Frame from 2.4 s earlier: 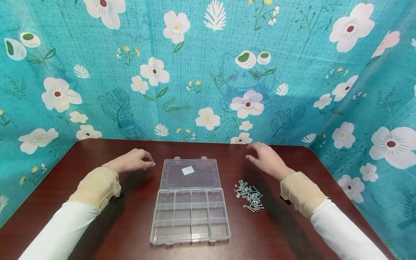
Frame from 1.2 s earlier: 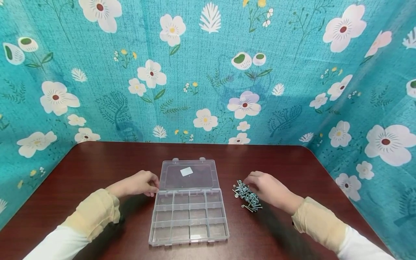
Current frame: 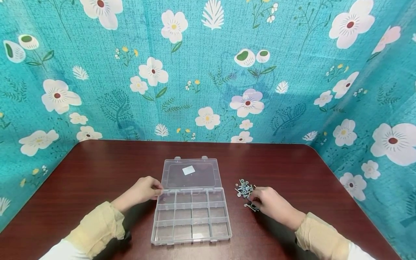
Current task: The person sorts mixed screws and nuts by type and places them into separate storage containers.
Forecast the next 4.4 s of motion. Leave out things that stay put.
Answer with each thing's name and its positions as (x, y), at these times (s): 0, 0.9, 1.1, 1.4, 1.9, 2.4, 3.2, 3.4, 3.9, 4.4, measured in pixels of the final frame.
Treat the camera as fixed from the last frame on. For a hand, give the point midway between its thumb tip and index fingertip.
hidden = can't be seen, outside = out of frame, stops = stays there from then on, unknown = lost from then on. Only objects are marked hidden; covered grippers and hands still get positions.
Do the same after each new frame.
long silver screw: hidden hidden hidden hidden (244, 188) (222, 186) (217, 204) stops
right hand: (255, 203) (256, 208) (257, 206) (256, 205) (248, 192) (226, 187) (228, 181) (235, 173) (249, 176) (257, 190)

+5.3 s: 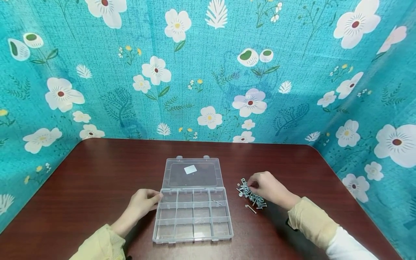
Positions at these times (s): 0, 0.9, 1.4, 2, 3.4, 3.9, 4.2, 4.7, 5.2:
long silver screw: (248, 186) (218, 194) stops
long silver screw: hidden hidden hidden (247, 181) (215, 193) (218, 200) stops
right hand: (251, 188) (230, 185) (248, 178) (251, 183) (220, 194) (232, 196) (246, 197) (262, 206) (263, 211)

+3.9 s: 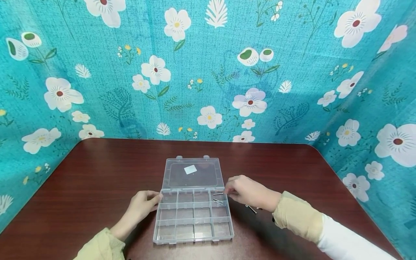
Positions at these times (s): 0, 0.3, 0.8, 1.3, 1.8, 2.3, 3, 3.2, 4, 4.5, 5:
short silver screw: hidden hidden hidden (257, 209) (238, 207) (223, 206) (217, 220) stops
right hand: (232, 196) (247, 197) (262, 206) (263, 211) (244, 208) (228, 206) (251, 192) (254, 193) (263, 198) (260, 205) (253, 198)

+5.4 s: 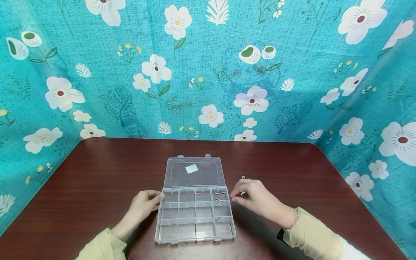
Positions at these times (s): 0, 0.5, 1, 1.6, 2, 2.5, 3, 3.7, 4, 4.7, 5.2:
short silver screw: (231, 199) (224, 207) (224, 210) (224, 210) (224, 210) (224, 210) (224, 210) (224, 210) (224, 210) hidden hidden
short silver screw: hidden hidden hidden hidden hidden (248, 189) (250, 190) (233, 187) (224, 201) (220, 215) hidden
right hand: (236, 198) (226, 207) (240, 195) (253, 186) (254, 188) (253, 191) (254, 192) (239, 190) (229, 200) (247, 185) (249, 192)

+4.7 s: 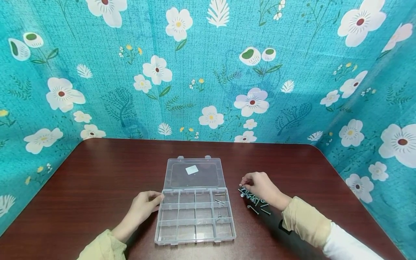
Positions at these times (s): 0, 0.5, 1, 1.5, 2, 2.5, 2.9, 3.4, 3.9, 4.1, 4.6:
short silver screw: hidden (244, 191) (245, 193) (242, 189) (227, 204) (222, 213) (220, 215) (218, 217) hidden hidden hidden
right hand: (247, 187) (249, 193) (249, 194) (247, 191) (231, 205) (226, 213) (224, 213) (242, 190) (252, 184) stops

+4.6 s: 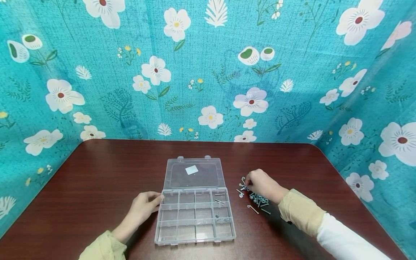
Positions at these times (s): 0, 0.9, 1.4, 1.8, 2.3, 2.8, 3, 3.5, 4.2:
short silver screw: (246, 186) (239, 189) (224, 208) (226, 212) stops
short silver screw: hidden hidden hidden hidden hidden (241, 186) (241, 188) (240, 187) (227, 217)
right hand: (251, 187) (243, 190) (229, 208) (234, 190) (245, 177) (246, 188) (246, 190) (245, 189) (232, 218)

